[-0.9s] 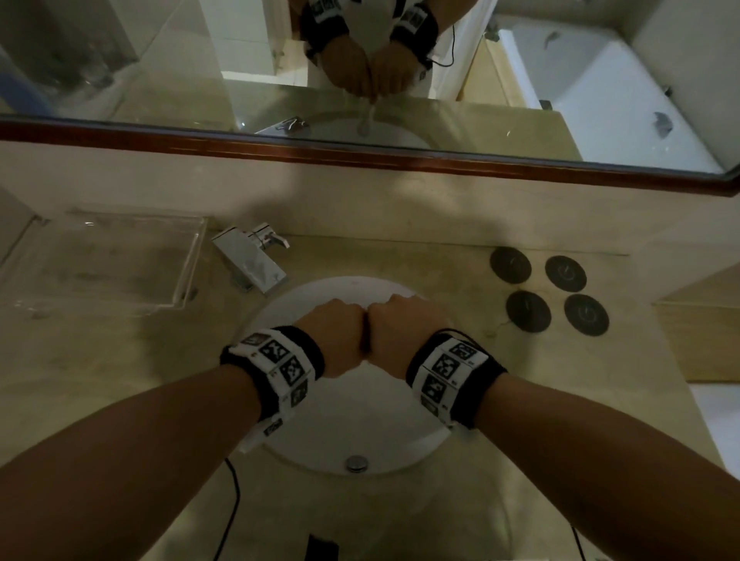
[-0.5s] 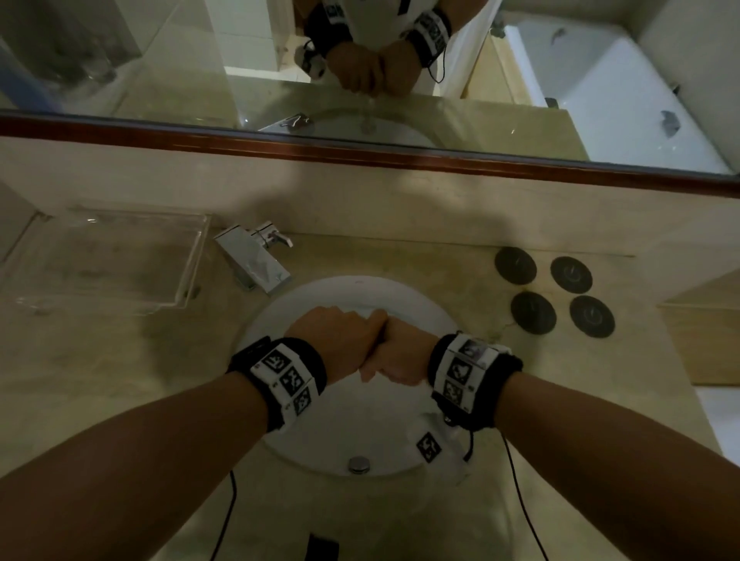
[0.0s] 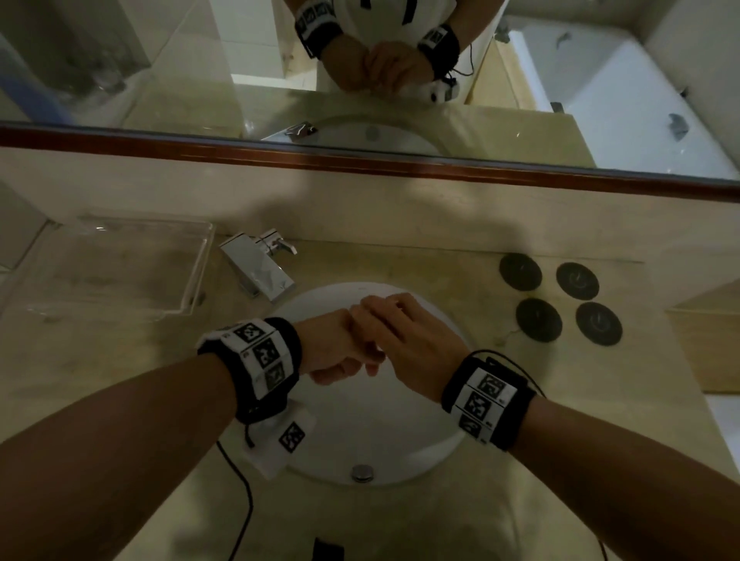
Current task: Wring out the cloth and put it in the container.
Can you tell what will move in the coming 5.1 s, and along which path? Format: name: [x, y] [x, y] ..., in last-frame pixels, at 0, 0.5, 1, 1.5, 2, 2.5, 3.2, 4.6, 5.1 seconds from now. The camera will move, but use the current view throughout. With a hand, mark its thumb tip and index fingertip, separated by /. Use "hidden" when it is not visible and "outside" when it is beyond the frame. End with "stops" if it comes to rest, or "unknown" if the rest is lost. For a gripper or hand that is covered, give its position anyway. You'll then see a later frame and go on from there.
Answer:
small pink cloth: [370, 350] [374, 339] [377, 329] hidden hidden hidden [389, 275] [147, 260] [109, 251]
left hand: [384, 357]/[372, 370] [362, 338]/[363, 323] [362, 331]/[354, 338] [379, 329]/[369, 339] [385, 321]/[375, 315] [385, 338]/[384, 321] [395, 295]/[385, 278] [122, 245]/[142, 238] [74, 238]/[85, 236]
right hand: [385, 330]/[356, 307] [375, 340]/[384, 338] [375, 343]/[383, 349] [396, 319]/[397, 327] [376, 352]/[383, 353] [371, 367]/[375, 357] [396, 284]/[401, 260] [155, 252]/[153, 246] [134, 239]/[113, 218]

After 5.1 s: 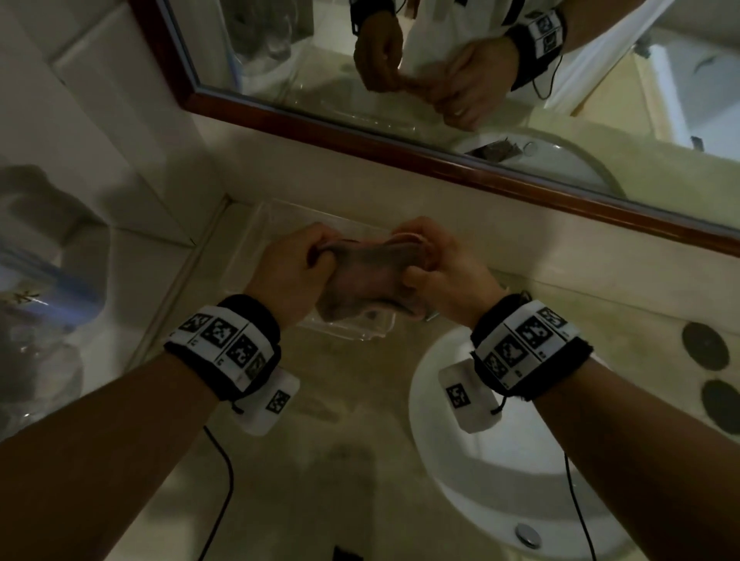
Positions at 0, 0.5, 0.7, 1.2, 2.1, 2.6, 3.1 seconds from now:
small pink cloth: [370, 275] [357, 243] [356, 224] [353, 291] [352, 285] [352, 278] [349, 287]
left hand: [331, 252]/[345, 252] [329, 237]/[335, 234] [321, 225]/[335, 218] [339, 294]/[335, 290] [344, 295]/[349, 281] [346, 299]/[335, 307] [346, 307]/[360, 265]
right hand: [402, 269]/[390, 243] [387, 237]/[381, 242] [382, 224]/[381, 222] [351, 304]/[345, 302] [351, 307]/[360, 294] [350, 306]/[360, 314] [352, 308]/[358, 279]

